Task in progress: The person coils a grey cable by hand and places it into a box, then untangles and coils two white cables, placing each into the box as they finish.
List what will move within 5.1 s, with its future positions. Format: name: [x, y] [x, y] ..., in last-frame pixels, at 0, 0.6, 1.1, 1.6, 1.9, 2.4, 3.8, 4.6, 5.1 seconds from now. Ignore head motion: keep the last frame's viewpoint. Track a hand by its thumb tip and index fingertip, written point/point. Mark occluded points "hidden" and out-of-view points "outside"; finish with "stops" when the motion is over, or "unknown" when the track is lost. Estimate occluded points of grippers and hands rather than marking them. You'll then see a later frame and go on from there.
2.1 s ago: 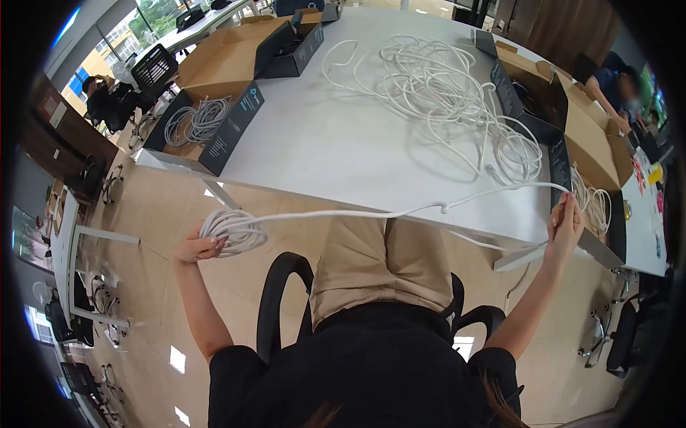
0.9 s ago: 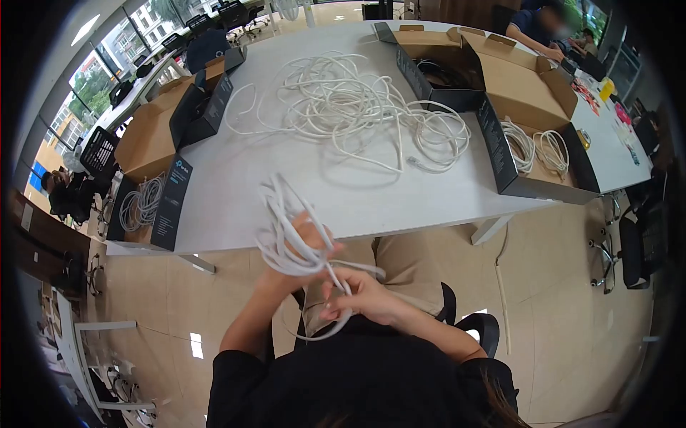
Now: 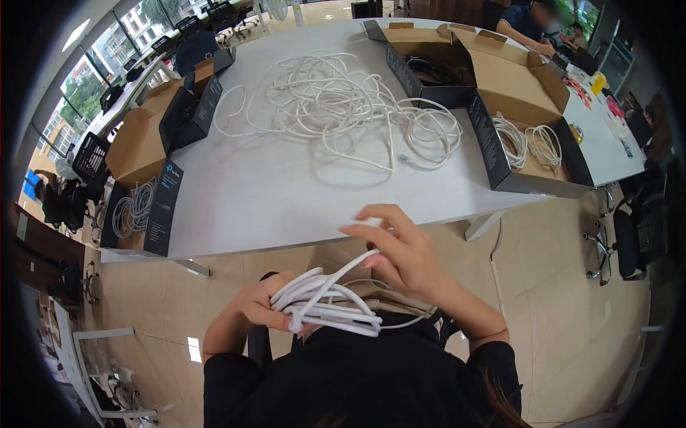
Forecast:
grey cable: [327, 303] [338, 277] [355, 275] [342, 270] [293, 235] [206, 205] [359, 262] [338, 195] [444, 237]
left hand: [292, 331]/[322, 311] [316, 316]/[347, 292] [298, 305]/[332, 260] [332, 286]/[342, 277] [214, 244]/[240, 260] [179, 270]/[203, 245] [299, 293]/[350, 274] [347, 222]/[348, 182] [431, 297]/[435, 267]
right hand: [360, 274]/[350, 230] [357, 260]/[338, 248] [359, 257]/[344, 249] [332, 249]/[338, 226] [357, 232]/[365, 198] [301, 271]/[305, 236] [393, 198]/[398, 176] [365, 261]/[369, 248] [447, 252]/[496, 198]

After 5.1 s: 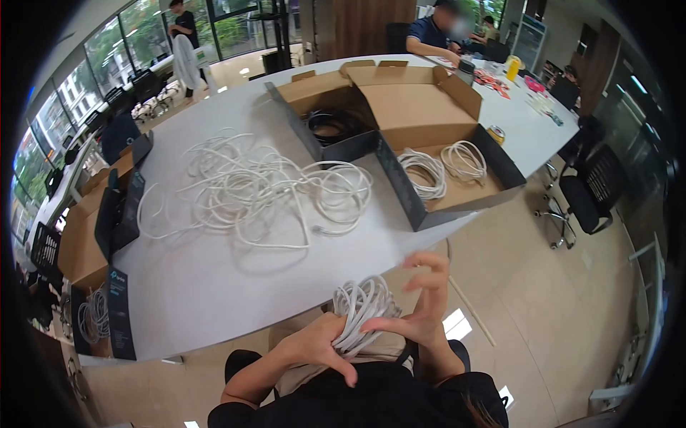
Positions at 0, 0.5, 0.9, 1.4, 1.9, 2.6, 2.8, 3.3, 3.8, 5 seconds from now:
grey cable: [362, 310] [406, 295] [439, 270] [444, 245] [487, 190] [481, 144] [473, 153] [474, 167] [448, 152] [451, 169]
left hand: [361, 370]/[364, 336] [403, 300]/[397, 312] [444, 282]/[440, 268] [448, 257]/[448, 249] [487, 185]/[488, 187] [478, 137]/[476, 144] [468, 150]/[463, 145] [394, 151]/[401, 141] [249, 271]/[248, 295] [160, 265]/[158, 262]
right hand: [363, 330]/[396, 273] [411, 303]/[427, 243] [445, 250]/[459, 233] [466, 216]/[471, 211] [521, 182]/[492, 180] [500, 128]/[493, 152] [487, 131]/[486, 154] [477, 147]/[487, 134] [436, 155]/[435, 143] [260, 239]/[243, 223]

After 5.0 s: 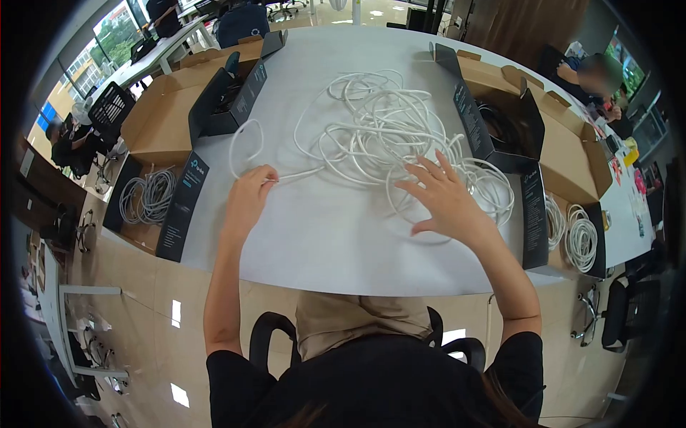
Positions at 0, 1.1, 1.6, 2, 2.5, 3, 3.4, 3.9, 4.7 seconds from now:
white cable: [480, 190] [443, 141] [478, 123] [492, 129] [478, 125] [440, 117] [412, 122] [258, 121] [66, 302]
tangled bunch of white cables: [375, 131] [354, 125] [349, 116] [337, 98] [342, 116] [341, 124] [326, 125] [321, 128] [317, 113]
left hand: [271, 182]/[271, 178] [356, 216]/[350, 195] [247, 147]/[254, 149] [181, 141]/[195, 138] [238, 134]/[236, 120] [382, 223]/[380, 191] [384, 149]/[393, 149] [181, 81]/[231, 67] unknown
right hand: [416, 213]/[410, 189] [453, 64]/[444, 57] [513, 66]/[506, 66] [539, 93]/[535, 93] [524, 82]/[520, 85] [489, 71]/[474, 66] [472, 79]/[445, 74] [398, 142]/[403, 82] [370, 96]/[369, 88]

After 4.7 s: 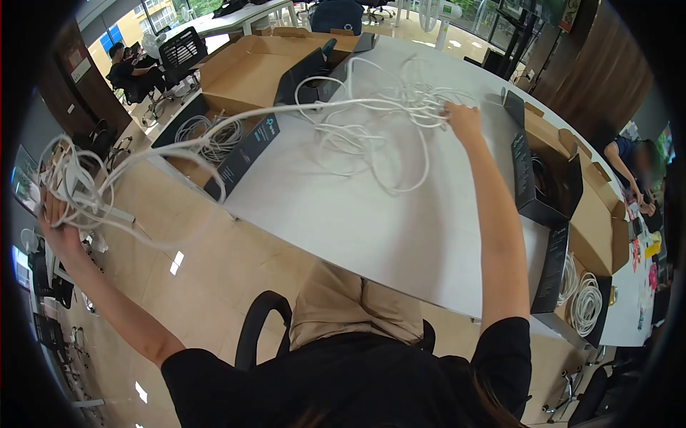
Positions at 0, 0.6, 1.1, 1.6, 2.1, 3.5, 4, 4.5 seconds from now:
white cable: [96, 187] [107, 222] [262, 196] [392, 113] [422, 190] [401, 215] [424, 218] [420, 238]
tangled bunch of white cables: [391, 118] [434, 123] stops
left hand: [44, 201]/[45, 198] [54, 236]/[57, 235] [129, 125]/[165, 121] [207, 97]/[226, 93] [305, 151]/[310, 150] [350, 168]/[354, 167] [265, 119]/[278, 120] [347, 167]/[356, 168]
right hand: [444, 118]/[446, 111] [497, 138]/[497, 129] [419, 206]/[431, 159] [566, 162]/[561, 166] [541, 189]/[542, 191] [427, 264]/[423, 252] [483, 249]/[478, 235] [469, 251]/[457, 236]

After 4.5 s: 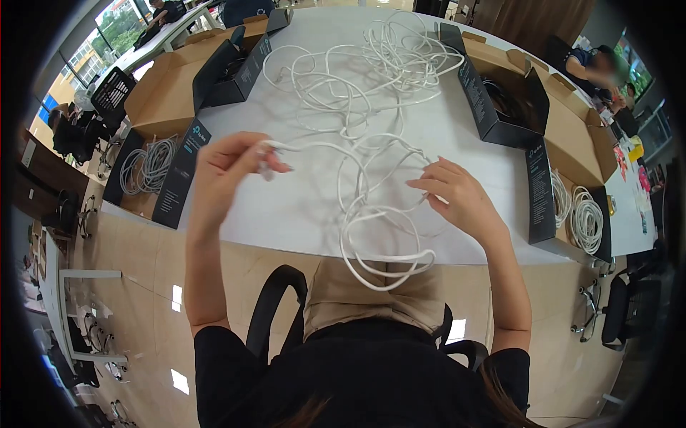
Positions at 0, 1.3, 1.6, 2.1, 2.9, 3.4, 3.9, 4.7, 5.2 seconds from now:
white cable: [370, 198] [397, 228] [397, 230] [403, 221] [378, 217] [375, 214] [371, 214] [408, 244] [389, 294]
left hand: [257, 147]/[269, 143] [381, 241]/[377, 221] [350, 245]/[357, 224] [340, 209]/[346, 195] [293, 205]/[306, 194] [317, 211]/[332, 204] [295, 201]/[316, 187] [256, 216]/[262, 224] [290, 251]/[312, 237]
right hand: [438, 196]/[418, 184] [399, 218]/[398, 205] [418, 214]/[412, 205] [422, 229]/[416, 225] [426, 214]/[420, 208] [414, 214]/[409, 208] [418, 193]/[413, 184] [459, 245]/[454, 234] [472, 243]/[466, 229]

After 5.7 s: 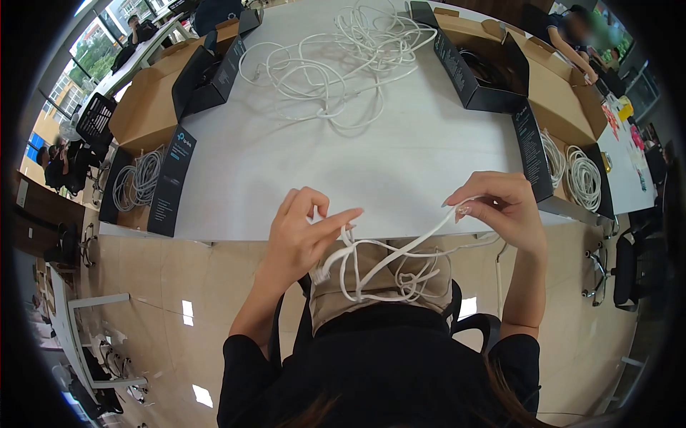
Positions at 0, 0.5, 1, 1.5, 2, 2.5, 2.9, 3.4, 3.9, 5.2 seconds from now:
white cable: [391, 260] [377, 253] [368, 224] [371, 196] [381, 182] [363, 189] [384, 225] [394, 234] [228, 177] [317, 270]
left hand: [332, 227]/[354, 210] [250, 219]/[342, 220] [313, 283]/[318, 188] [282, 216]/[294, 174] [157, 201]/[148, 177] [169, 177]/[166, 139] [370, 209]/[386, 205] [341, 286]/[340, 314] [117, 217]/[139, 230] [247, 213]/[250, 203]
right hand: [463, 205]/[455, 199] [463, 206]/[455, 197] [479, 191]/[469, 182] [498, 168]/[493, 156] [499, 173]/[494, 163] [478, 195]/[473, 182] [462, 182]/[453, 168] [485, 120]/[482, 105] [358, 223]/[346, 210] [367, 293]/[351, 275]

